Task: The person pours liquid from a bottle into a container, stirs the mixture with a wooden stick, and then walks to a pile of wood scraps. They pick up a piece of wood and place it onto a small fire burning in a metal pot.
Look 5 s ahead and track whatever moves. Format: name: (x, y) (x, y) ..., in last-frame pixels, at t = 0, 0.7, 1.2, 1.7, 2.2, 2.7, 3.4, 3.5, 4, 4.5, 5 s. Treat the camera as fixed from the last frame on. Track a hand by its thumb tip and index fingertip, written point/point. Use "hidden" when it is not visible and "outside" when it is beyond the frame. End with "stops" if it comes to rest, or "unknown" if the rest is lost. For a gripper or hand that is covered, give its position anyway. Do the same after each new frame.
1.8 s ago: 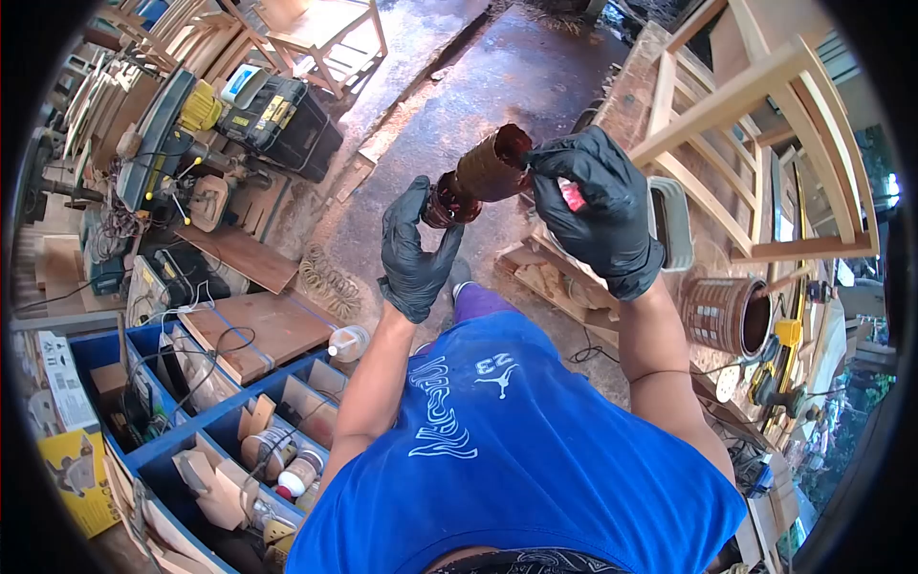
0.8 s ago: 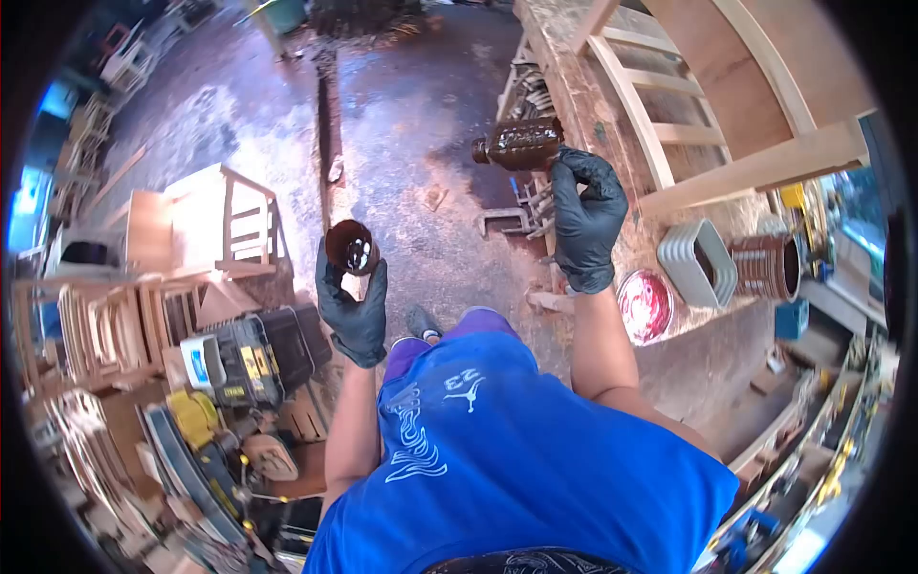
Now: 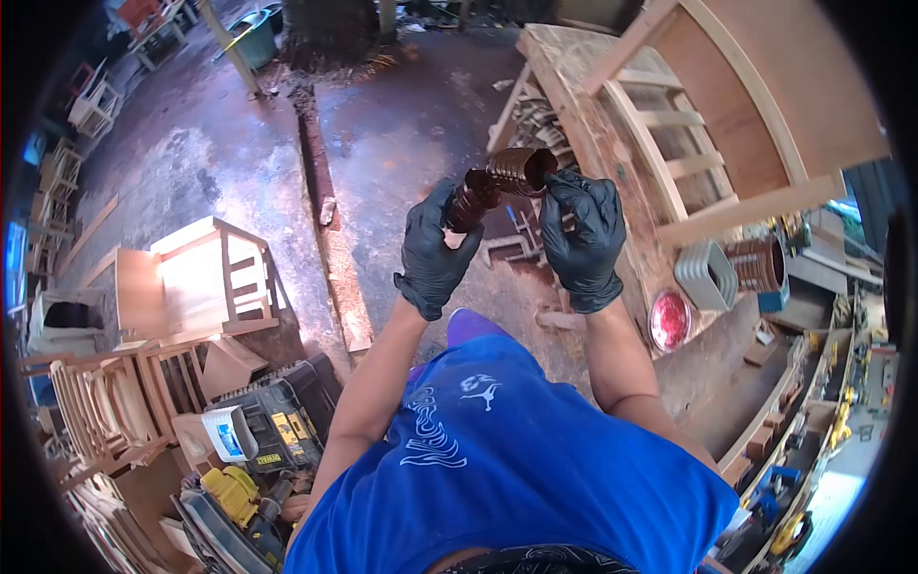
stained cut-off plastic bottle cup: (470, 202) (285, 17) (212, 34) (167, 43) (164, 25) (166, 18) outside outside outside (502, 98) (680, 248)
stained cut-off plastic bottle top with neck: (519, 172) outside outside outside outside outside hidden hidden hidden hidden hidden
left hand: (476, 228)/(450, 180) (289, 31)/(269, 14) (218, 38)/(205, 35) (175, 44)/(166, 44) (174, 21)/(162, 26) (175, 16)/(163, 19) outside outside outside (468, 110)/(508, 92) (659, 260)/(687, 238)
right hand: (550, 200)/(552, 188) outside outside outside outside outside (337, 68)/(344, 67) (357, 95)/(365, 88) (315, 187)/(325, 210) (356, 322)/(358, 341) (536, 433)/(537, 464)

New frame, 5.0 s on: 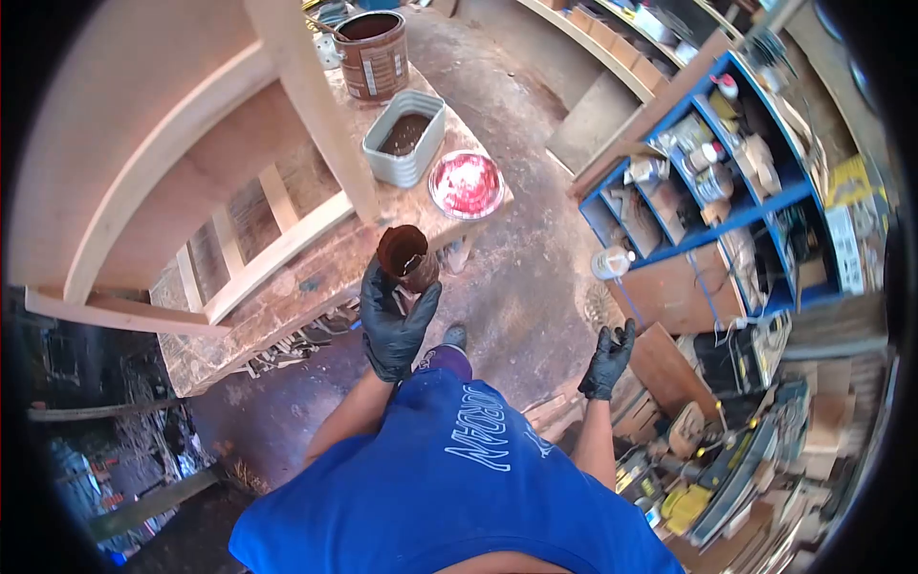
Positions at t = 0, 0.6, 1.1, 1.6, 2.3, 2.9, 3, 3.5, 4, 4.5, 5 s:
stained cut-off plastic bottle cup: (407, 258) (401, 118) (399, 100) (392, 98) (393, 90) (434, 78) (443, 80) (449, 83) (455, 69) (449, 48) (407, 6)
wooden stirring stick: hidden (334, 30) (334, 30) (334, 30) (334, 30) (334, 30) (334, 30) (334, 30) (336, 23) outside outside
left hand: (432, 292)/(392, 249) (412, 137)/(382, 107) (389, 109)/(384, 90) (386, 103)/(378, 93) (407, 89)/(383, 93) (433, 73)/(427, 82) (441, 73)/(436, 81) (451, 73)/(447, 86) (453, 62)/(455, 72) (446, 44)/(450, 49) (419, 13)/(404, 1)
right hand: (606, 331)/(634, 321) (606, 148)/(612, 124) (573, 81)/(569, 61) (523, 42)/(518, 24) (446, 9)/outside (361, 11)/(347, 25) (357, 12)/(346, 29) (345, 3)/(327, 5) (330, 17)/(319, 25) outside outside

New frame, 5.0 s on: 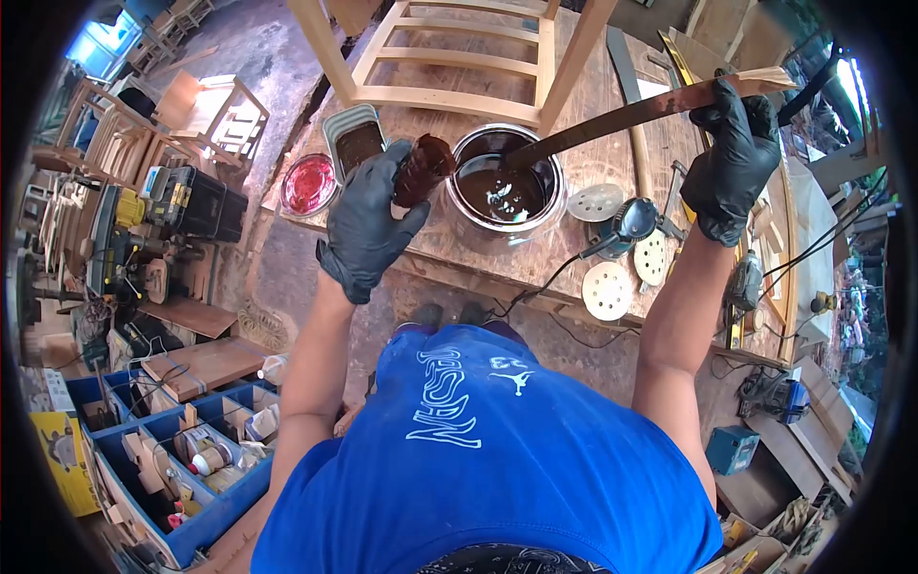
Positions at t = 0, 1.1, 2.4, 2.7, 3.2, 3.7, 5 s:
stained cut-off plastic bottle cup: (422, 171) (320, 137) (337, 119) (340, 121) (341, 118) (343, 116) (311, 109)
wooden stirring stick: (645, 110) (395, 44) (372, 189) stops
left hand: (419, 200)/(401, 141) (326, 162)/(323, 113) (330, 116)/(338, 109) (323, 115)/(343, 107) (318, 114)/(345, 101) (329, 111)/(349, 100) (303, 129)/(313, 92)
right hand: (721, 86)/(722, 85) outside (380, 211)/(389, 182) (405, 235)/(413, 198) (462, 293)/(476, 257) (493, 299)/(504, 267) (296, 207)/(291, 216)

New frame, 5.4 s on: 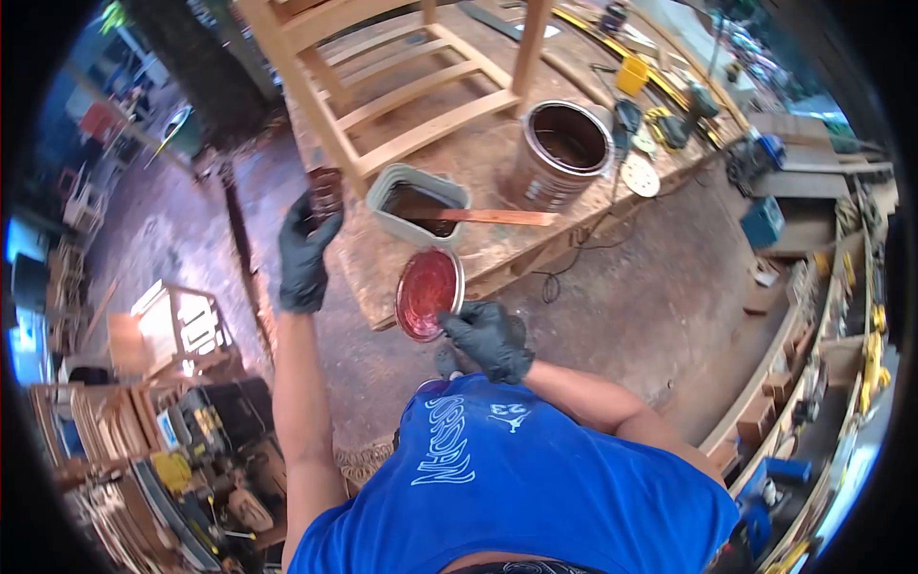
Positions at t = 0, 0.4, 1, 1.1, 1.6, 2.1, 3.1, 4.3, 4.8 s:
stained cut-off plastic bottle cup: (326, 194) (332, 211) (379, 230) (388, 231) (368, 243) (367, 247) (402, 84) (699, 293) (729, 277)
round can lid with red-stained underside: (429, 294) (638, 101) (579, 134) (573, 136) (571, 141) (554, 141) (643, 209) (609, 426) (607, 422)
brown paint can: (555, 158) (555, 158) (555, 158) (555, 158) (555, 158) (555, 158) (673, 234) (627, 414) (625, 413)
left hand: (339, 217)/(321, 190) (349, 234)/(327, 206) (395, 249)/(373, 228) (403, 247)/(380, 227) (392, 261)/(358, 236) (390, 265)/(352, 239) (484, 165)/(486, 131) (694, 304)/(695, 288) (725, 294)/(728, 276)
right hand: (441, 313)/(442, 325) (656, 147)/(653, 143) (586, 139)/(574, 108) (565, 129)/(553, 87) (539, 128)/(531, 91) (591, 103)/(589, 111) (709, 191)/(696, 174) (630, 399)/(627, 403) (701, 374)/(703, 376)

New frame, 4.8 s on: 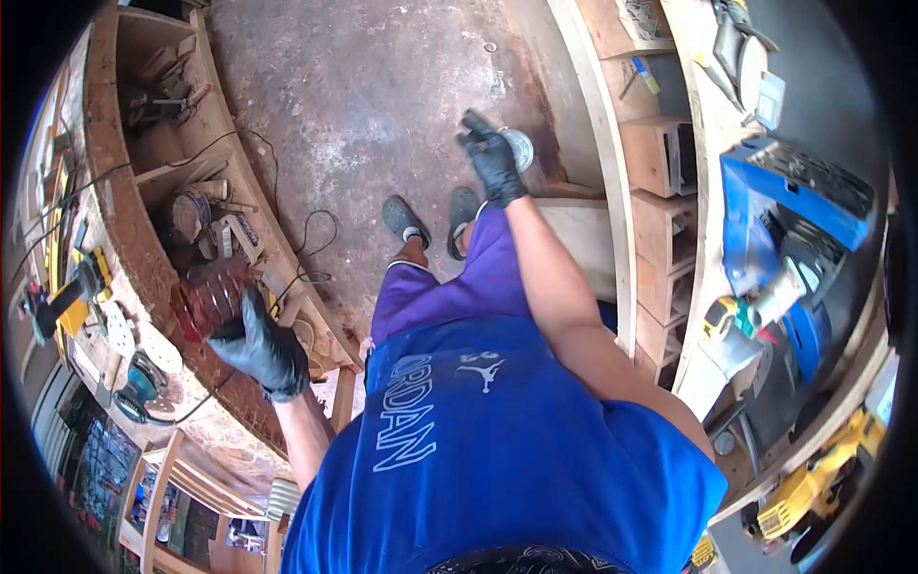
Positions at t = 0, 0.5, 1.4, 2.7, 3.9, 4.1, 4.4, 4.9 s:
stained cut-off plastic bottle cup: (212, 298) (197, 309) (108, 356) hidden (240, 469) (283, 483) (285, 485) (304, 527)
stained bottle with blue label: (34, 297) (34, 297) (34, 297) (33, 296) hidden hidden (131, 504) (220, 497)
small pale bottle cap: hidden hidden hidden hidden hidden hidden (101, 457) (199, 448)
left hand: (248, 294)/(213, 285) (237, 301)/(188, 287) (123, 347)/(99, 352) (264, 357)/(299, 382) (208, 436)/(251, 483) (248, 454)/(291, 495) (263, 463)/(291, 494) (289, 519)/(305, 528)
right hand: (456, 140)/(467, 116) (672, 176)/(605, 114) unknown

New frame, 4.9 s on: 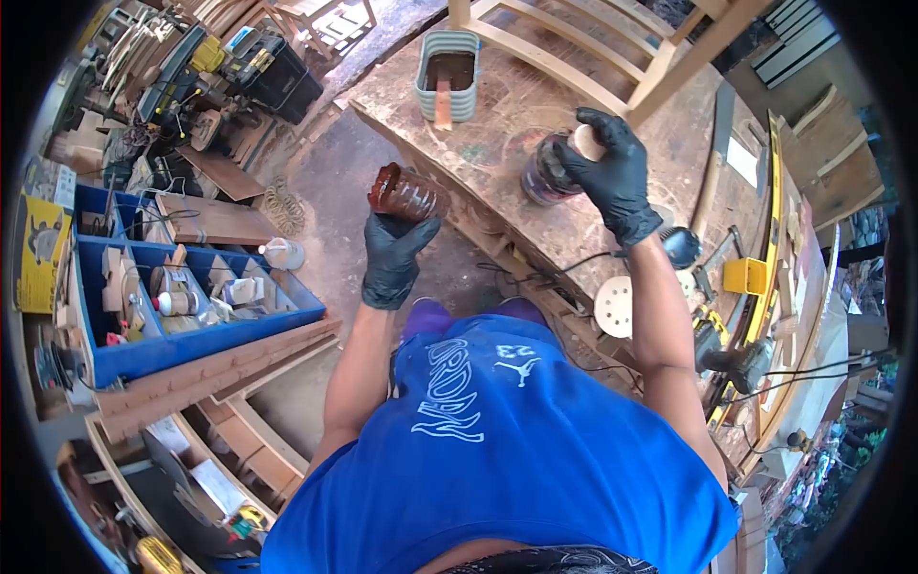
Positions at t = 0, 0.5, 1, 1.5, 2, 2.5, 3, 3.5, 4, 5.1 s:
stained cut-off plastic bottle cup: (407, 195) (351, 50) (486, 62) (501, 67) (503, 66) (499, 61) (467, 68) (482, 105) (468, 116) (457, 133)
stained bottle with blue label: (556, 168) (490, 103) (517, 109) (536, 150) (545, 152) (535, 150) stops
small pale bottle cap: (588, 142) (569, 143) (577, 139) (560, 130) (561, 122) (559, 122) (558, 117) (545, 104) (551, 105) (572, 178)
left hand: (434, 220)/(405, 174) (366, 80)/(359, 35) (508, 85)/(496, 59) (526, 73)/(506, 68) (527, 71)/(503, 64) (530, 75)/(500, 48) (485, 97)/(468, 54) (491, 142)/(483, 87) (482, 149)/(471, 101) (470, 166)/(454, 112)
right hand: (561, 144)/(581, 115) (524, 119)/(551, 93) (532, 125)/(572, 123) (533, 135)/(566, 115) (569, 137)/(536, 125) (547, 132)/(571, 113) (545, 122)/(573, 115) (548, 128)/(547, 112) (551, 130)/(544, 116) (532, 191)/(601, 164)

